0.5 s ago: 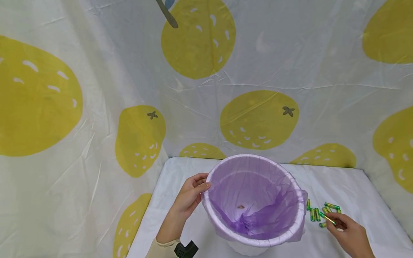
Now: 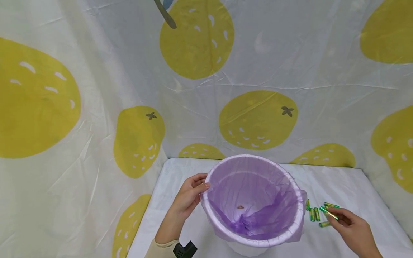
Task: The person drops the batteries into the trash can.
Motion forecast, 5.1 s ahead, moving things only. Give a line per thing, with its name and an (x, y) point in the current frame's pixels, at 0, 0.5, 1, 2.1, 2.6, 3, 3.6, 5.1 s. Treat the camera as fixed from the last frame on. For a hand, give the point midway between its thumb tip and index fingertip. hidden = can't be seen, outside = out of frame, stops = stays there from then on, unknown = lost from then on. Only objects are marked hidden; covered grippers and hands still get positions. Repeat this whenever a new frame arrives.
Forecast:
green and gold battery: (329, 214) (328, 208) (327, 200) (322, 183) (313, 177) (301, 172) (278, 166) hidden
right hand: (334, 213) (332, 209) (332, 203) (328, 186) (318, 180) (306, 175) (281, 170) (276, 168)

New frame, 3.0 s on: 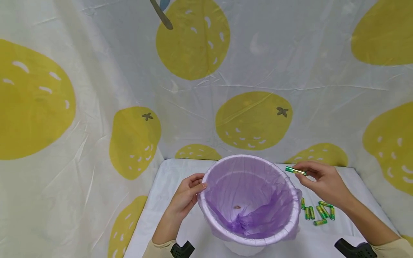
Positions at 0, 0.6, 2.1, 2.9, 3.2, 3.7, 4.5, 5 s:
green and gold battery: (296, 171) (274, 166) hidden hidden hidden hidden hidden hidden
right hand: (301, 174) (277, 170) (272, 168) (289, 171) (295, 173) (304, 176) (310, 185) (313, 191)

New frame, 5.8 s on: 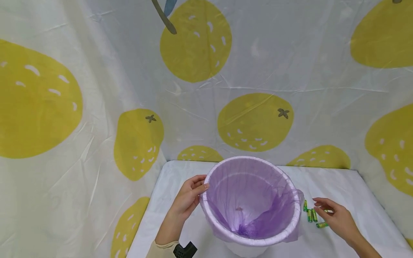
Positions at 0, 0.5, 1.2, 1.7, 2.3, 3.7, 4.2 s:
green and gold battery: (323, 224) (323, 224) (324, 224) (326, 226) (328, 221) (327, 182) (315, 170)
right hand: (319, 205) (324, 215) (324, 228) (323, 228) (328, 222) (326, 182) (314, 172)

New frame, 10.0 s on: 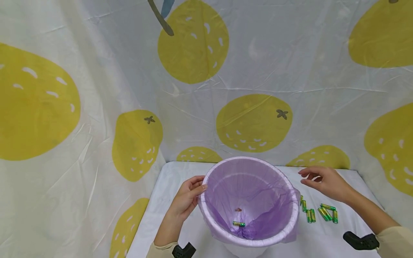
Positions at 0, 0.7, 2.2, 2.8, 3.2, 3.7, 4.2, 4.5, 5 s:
green and gold battery: (335, 216) (335, 216) (335, 216) (333, 215) (332, 214) (333, 214) (337, 215) (340, 214) (341, 208)
right hand: (306, 179) (321, 192) (340, 221) (343, 225) (342, 221) (344, 221) (345, 220) (347, 218) (348, 209)

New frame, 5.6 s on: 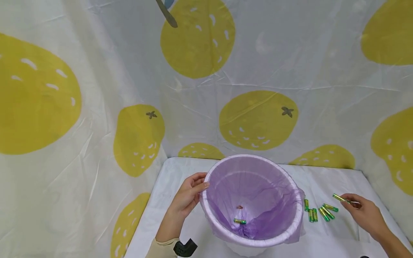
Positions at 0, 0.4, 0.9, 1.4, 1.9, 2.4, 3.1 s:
green and gold battery: (341, 199) (335, 190) (323, 175) (310, 163) (291, 158) (270, 155) (237, 210)
right hand: (346, 199) (341, 191) (330, 179) (319, 167) (296, 162) (275, 158) unknown

